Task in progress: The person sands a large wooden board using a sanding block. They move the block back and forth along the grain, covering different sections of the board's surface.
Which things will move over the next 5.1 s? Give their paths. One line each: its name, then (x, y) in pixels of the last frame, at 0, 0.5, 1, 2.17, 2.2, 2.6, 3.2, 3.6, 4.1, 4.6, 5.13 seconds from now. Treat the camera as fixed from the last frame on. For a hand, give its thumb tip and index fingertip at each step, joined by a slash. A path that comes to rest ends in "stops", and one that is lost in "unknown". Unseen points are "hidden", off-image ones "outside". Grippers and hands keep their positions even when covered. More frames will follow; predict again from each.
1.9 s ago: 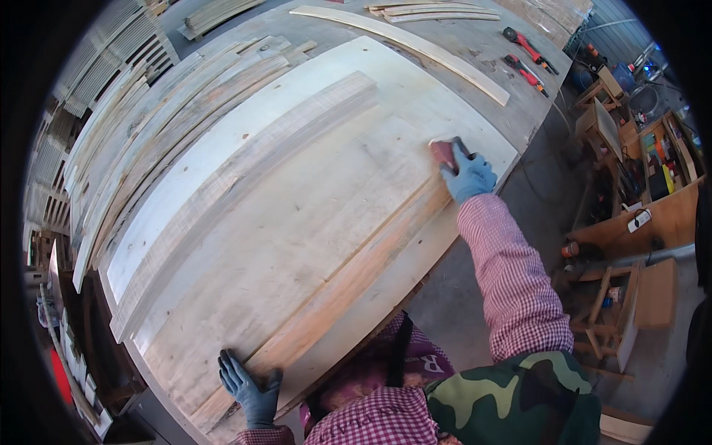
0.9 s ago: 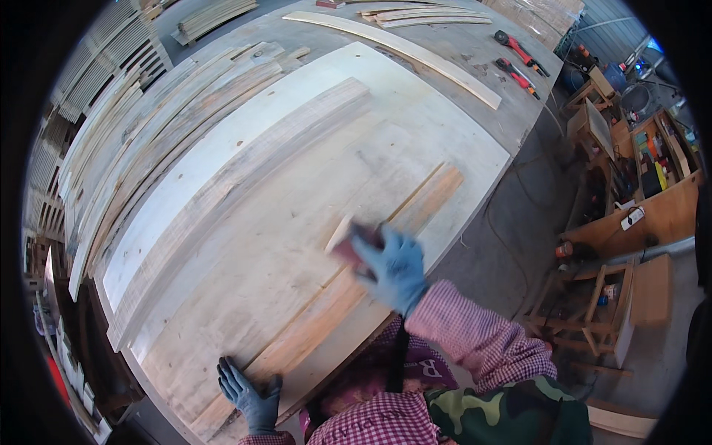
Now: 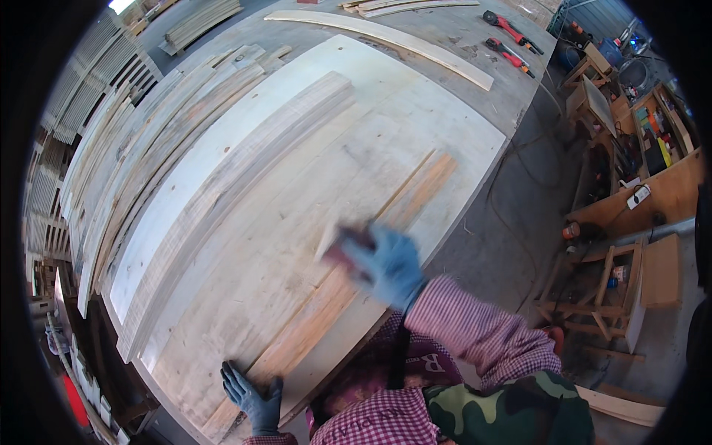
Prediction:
sanding block with dark red sandpaper: (347, 247) (356, 219) (442, 140) (332, 245) (354, 216) (331, 253) (418, 136) (395, 148) (331, 234) (438, 149) (351, 253)
long wooden plank with a dark knot: (335, 295) (337, 292) (342, 287) hidden hidden (331, 303) (344, 294) (343, 292) (343, 299) (335, 306) (320, 314)
right hand: (356, 276)/(345, 241) (356, 246)/(352, 212) (441, 151)/(454, 125) (343, 259)/(342, 227) (356, 236)/(358, 206) (338, 275)/(326, 243) (415, 152)/(426, 124) (398, 167)/(403, 136) (341, 262)/(330, 228) (435, 164)/(445, 132) (356, 276)/(346, 237)

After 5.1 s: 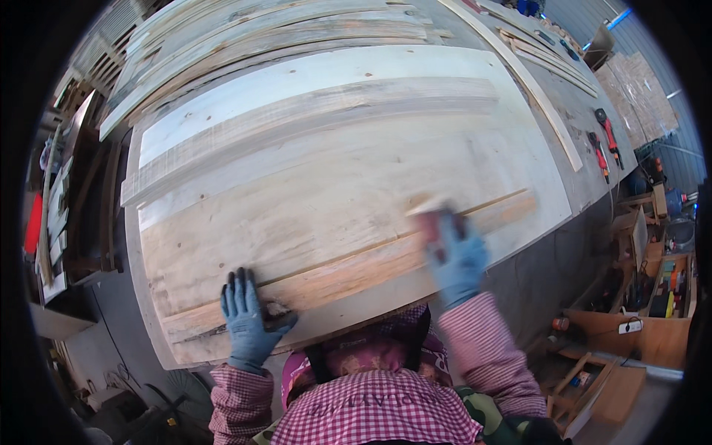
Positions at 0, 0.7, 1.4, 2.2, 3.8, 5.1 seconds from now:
sanding block with dark red sandpaper: (436, 226) (353, 259) (248, 301) (369, 276) (284, 297) (332, 297)
long wooden plank with a dark knot: (370, 265) (353, 271) (356, 271) (347, 274) (334, 280) (331, 277)
left hand: (290, 315)/(245, 271) (257, 326)/(214, 283) (244, 333)/(193, 288) (402, 289)/(395, 250) (304, 287)/(281, 268) (366, 300)/(341, 264)
right hand: (426, 248)/(442, 211) (350, 283)/(346, 241) (264, 330)/(238, 292) (416, 226)/(426, 192) stops

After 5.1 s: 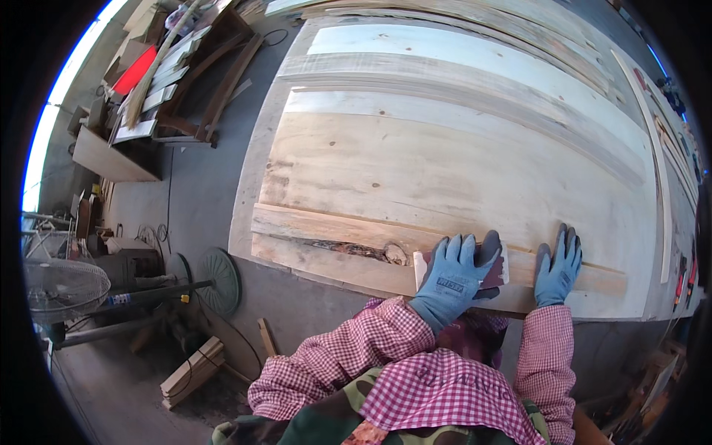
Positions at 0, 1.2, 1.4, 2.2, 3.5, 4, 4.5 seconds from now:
sanding block with dark red sandpaper: (462, 269) (361, 187) (462, 247) (416, 227) (315, 211) (300, 216) (328, 214)
long wooden plank with a dark knot: (452, 250) (473, 228) (467, 226) (452, 219) hidden (471, 222) hidden
left hand: (488, 288)/(491, 245) (390, 200)/(362, 152) (488, 265)/(487, 213) (437, 240)/(421, 187) (338, 220)/(305, 182) (326, 221)/(289, 191) (356, 228)/(324, 181)
right hand: (546, 248)/(566, 225) (508, 236)/(532, 195) (516, 220)/(533, 189) (530, 223)/(544, 194) unknown

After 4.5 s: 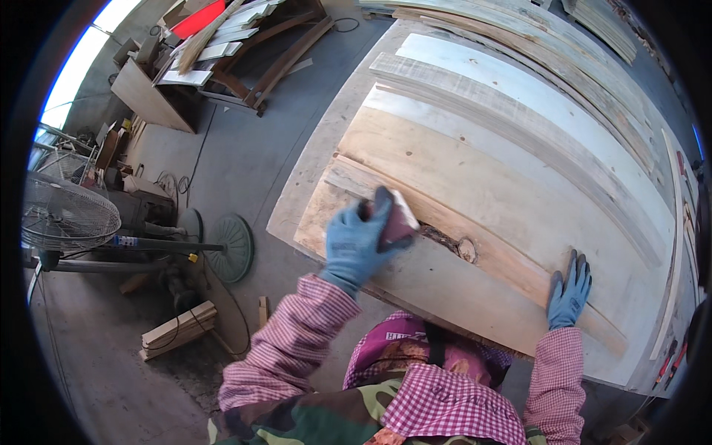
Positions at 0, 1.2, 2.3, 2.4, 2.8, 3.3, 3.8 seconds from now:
sanding block with dark red sandpaper: (382, 224) (373, 215) (317, 197) (353, 213) (336, 204) (381, 220) (406, 235)
left hand: (404, 243)/(386, 190) (400, 232)/(372, 185) (339, 199)/(305, 181) (382, 220)/(346, 195) (362, 205)/(322, 176) (404, 227)/(367, 187) (433, 251)/(405, 204)

